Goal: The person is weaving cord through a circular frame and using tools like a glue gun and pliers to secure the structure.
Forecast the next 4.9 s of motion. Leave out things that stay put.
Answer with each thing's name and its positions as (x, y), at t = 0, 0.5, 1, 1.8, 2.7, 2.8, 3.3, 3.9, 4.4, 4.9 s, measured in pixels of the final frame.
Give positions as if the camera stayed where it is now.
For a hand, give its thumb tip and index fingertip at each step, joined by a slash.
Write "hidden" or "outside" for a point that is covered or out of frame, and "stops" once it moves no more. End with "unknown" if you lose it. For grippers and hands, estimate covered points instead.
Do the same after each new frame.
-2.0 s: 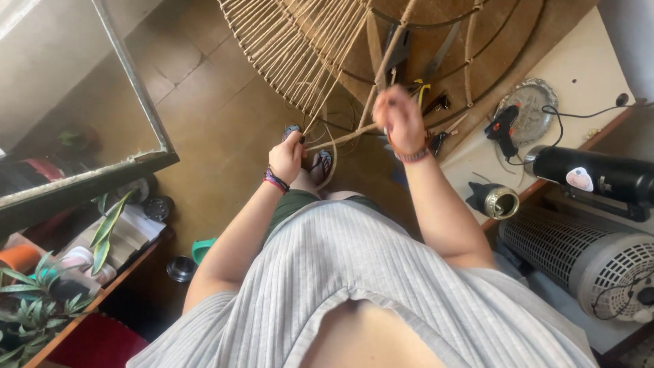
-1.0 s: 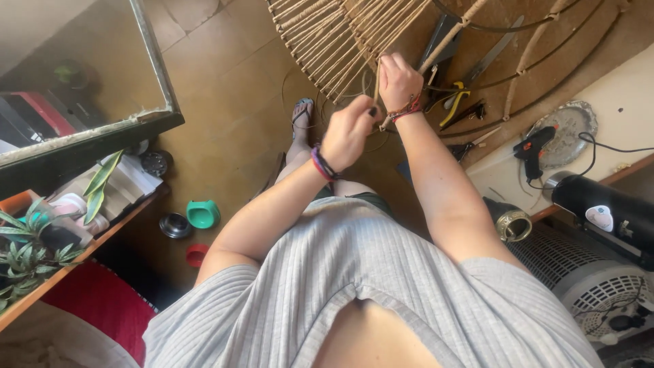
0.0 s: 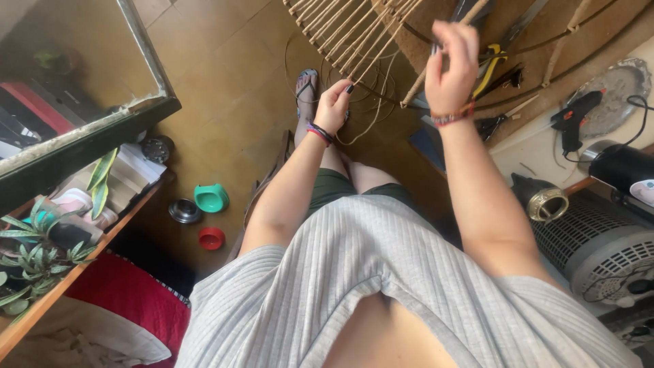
tan weaving cord: (366, 123) (363, 94) (364, 84) (340, 152) (345, 99) (337, 144) (369, 92) (326, 121) (340, 103) (337, 140)
left hand: (349, 92)/(356, 87) (346, 96)/(353, 90) (363, 83)/(368, 86) (348, 119)/(349, 133) (333, 114)/(328, 115) (338, 111)/(329, 118) (331, 128)/(318, 126) (322, 118)/(318, 118) (333, 120)/(323, 127) (338, 125)/(323, 128)
right hand: (435, 48)/(432, 23) (378, 89)/(369, 77) (368, 79)/(368, 74) (352, 176)/(352, 184) (335, 152)/(335, 156) (335, 165)/(339, 168) (342, 135)/(341, 138) (338, 145)/(330, 137) (327, 160)/(322, 165) (331, 166)/(328, 167)

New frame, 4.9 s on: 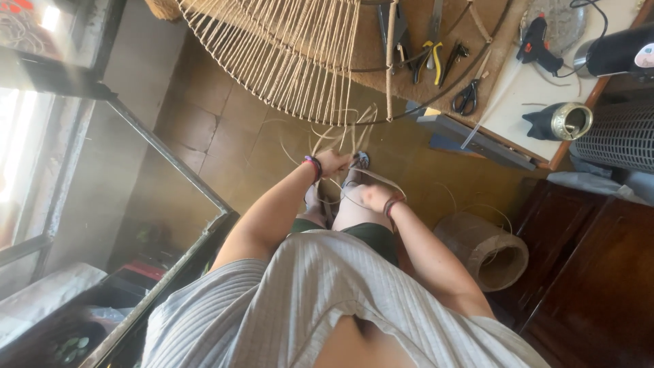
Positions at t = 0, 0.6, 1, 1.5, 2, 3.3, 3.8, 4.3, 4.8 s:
tan weaving cord: (358, 170) (346, 139) (357, 153) (355, 129) (353, 119) (329, 147) (354, 113) (348, 97) (345, 83)
left hand: (350, 159)/(342, 168) (349, 157)/(342, 158) (347, 147)/(348, 156) (345, 146)/(348, 153) (334, 167)/(324, 157) (340, 146)/(337, 148) (359, 107)/(363, 87) (339, 126)/(334, 130) (347, 50)/(345, 54)
right hand: (365, 191)/(364, 194) (367, 116)/(363, 118) (365, 128)/(383, 128) (367, 135)/(372, 135) (380, 115)/(364, 111) (373, 178)/(365, 171) (377, 103)/(367, 100) (359, 70)/(355, 72) (354, 71)/(349, 71)

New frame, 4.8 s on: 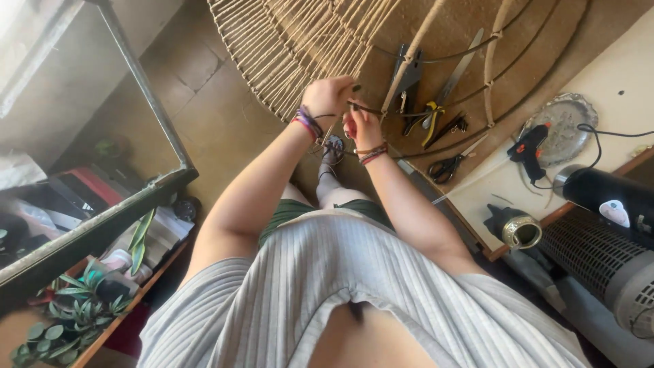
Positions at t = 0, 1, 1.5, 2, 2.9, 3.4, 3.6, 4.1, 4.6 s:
tan weaving cord: (339, 118) (326, 182) (339, 197) (338, 176) (336, 169) (337, 157) (341, 175) (347, 174) (337, 177)
left hand: (351, 91)/(348, 94) (332, 160)/(338, 168) (336, 163)/(340, 167) (324, 172)/(320, 165) (313, 171)/(312, 168) (315, 171)/(308, 166) (313, 162)/(312, 163) (311, 167)/(305, 155) (312, 165)/(310, 156)
right hand: (353, 109)/(348, 107) (343, 200)/(344, 202) (343, 206)/(339, 208) (347, 184)/(335, 171) (349, 154)/(334, 148) (370, 106)/(360, 104) (354, 142)/(342, 145) (357, 141)/(339, 131) (344, 162)/(333, 151)

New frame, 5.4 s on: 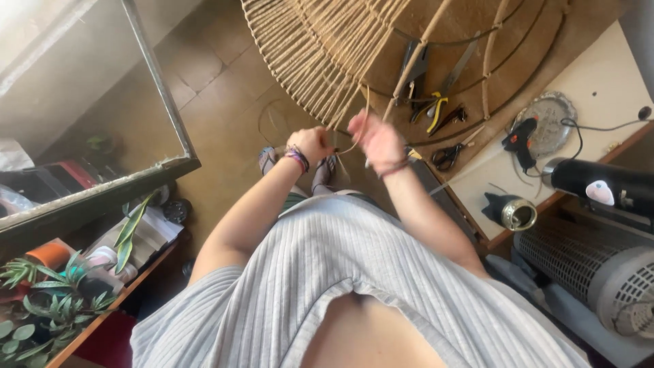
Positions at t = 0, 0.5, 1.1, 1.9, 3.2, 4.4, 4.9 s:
tan weaving cord: (354, 145) (357, 149) (341, 157) (307, 132) (392, 86) (344, 144) (362, 119)
left hand: (333, 150)/(322, 145) (331, 153)/(322, 147) (321, 145)/(323, 122) (356, 138)/(354, 113) (445, 16)/(433, 28) (361, 97)/(364, 109) (355, 103)/(351, 112)
right hand: (369, 121)/(355, 120) (375, 120)/(359, 111) (364, 146)/(350, 144) (403, 138)/(389, 134) (445, 31)/(438, 26) (351, 167)/(351, 174) (351, 155)/(351, 161)

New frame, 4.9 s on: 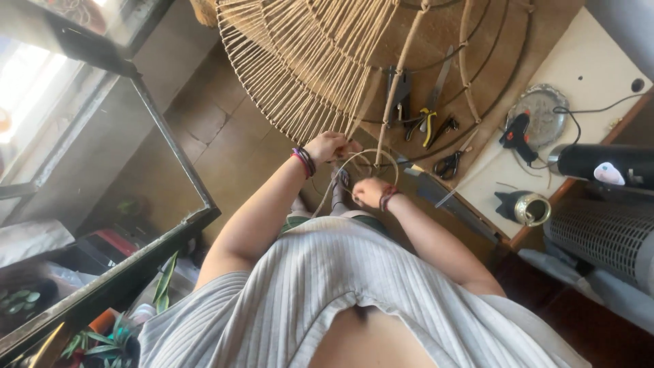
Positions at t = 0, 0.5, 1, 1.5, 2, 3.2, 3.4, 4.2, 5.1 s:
tan weaving cord: (360, 153) (357, 150) (355, 162) (370, 153) (359, 166) (363, 153) (359, 154) (378, 160) (370, 172)
left hand: (350, 142)/(348, 150) (349, 149)/(347, 150) (342, 155)/(337, 147) (356, 157)/(348, 151) (351, 155)/(345, 150) (337, 151)/(334, 142) (344, 135)/(350, 145) (337, 140)/(335, 137) (365, 141)/(372, 108)
right hand: (357, 188)/(359, 193) (364, 168)/(353, 161) (386, 124)/(369, 117) (411, 104)/(400, 102) (372, 132)/(365, 130) (403, 128)/(386, 125) (361, 191)/(356, 197) (411, 127)/(393, 118) (437, 133)/(418, 127)

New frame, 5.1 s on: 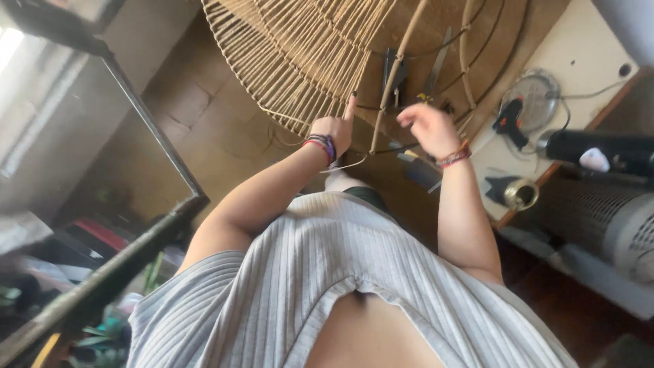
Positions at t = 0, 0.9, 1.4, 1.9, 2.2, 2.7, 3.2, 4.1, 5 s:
tan weaving cord: (347, 166) (427, 42) (439, 23) (388, 82) (389, 87) (350, 106) (338, 119) (338, 129) (347, 110)
left hand: (343, 133)/(352, 99) (431, 59)/(431, 29) outside (362, 113)/(365, 115) (353, 94)/(355, 108) (357, 93)/(350, 105) (348, 93)/(346, 101) (344, 99)/(343, 98) (343, 111)/(341, 105)
right hand: (416, 128)/(398, 121) (398, 20)/(384, 12) (442, 6)/outside (437, 3)/(428, 20) (452, 31)/(432, 36) (348, 157)/(346, 158) (348, 148)/(344, 157) (380, 123)/(376, 137) (373, 134)/(368, 141)

